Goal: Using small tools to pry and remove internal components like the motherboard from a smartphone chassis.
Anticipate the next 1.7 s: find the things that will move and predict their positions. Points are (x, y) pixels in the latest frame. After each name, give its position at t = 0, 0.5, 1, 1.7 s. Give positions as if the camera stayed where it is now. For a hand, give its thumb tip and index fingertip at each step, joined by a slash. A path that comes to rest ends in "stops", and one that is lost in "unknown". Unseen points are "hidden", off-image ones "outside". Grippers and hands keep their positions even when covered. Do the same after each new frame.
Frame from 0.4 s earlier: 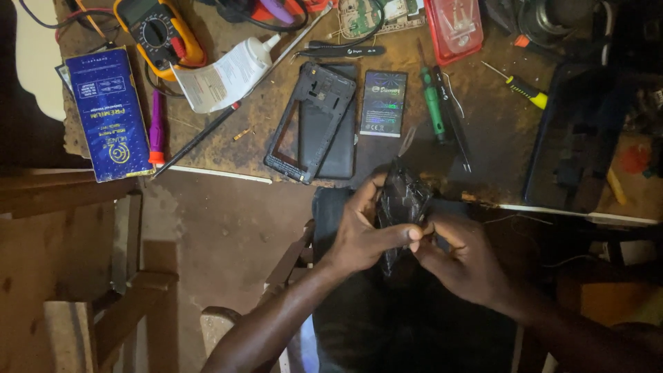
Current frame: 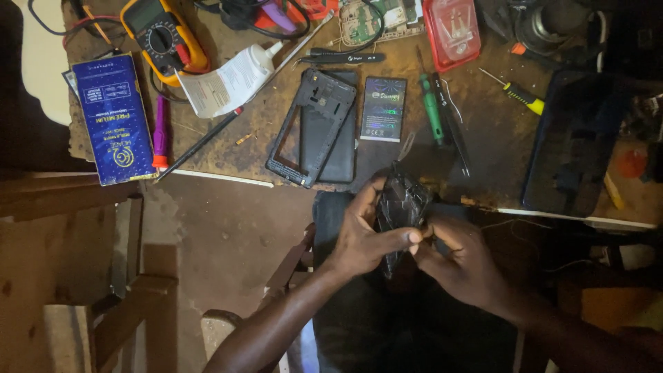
black smartphone chassis: (400, 216) (393, 222) (324, 48) (400, 199)
left hand: (415, 233)/(407, 188) (416, 238)/(401, 174) (333, 74)/(295, 16) (395, 219)/(428, 178)
right hand: (412, 244)/(420, 254) (390, 352)/(378, 338) (331, 357)/(317, 343) (453, 155)/(458, 140)

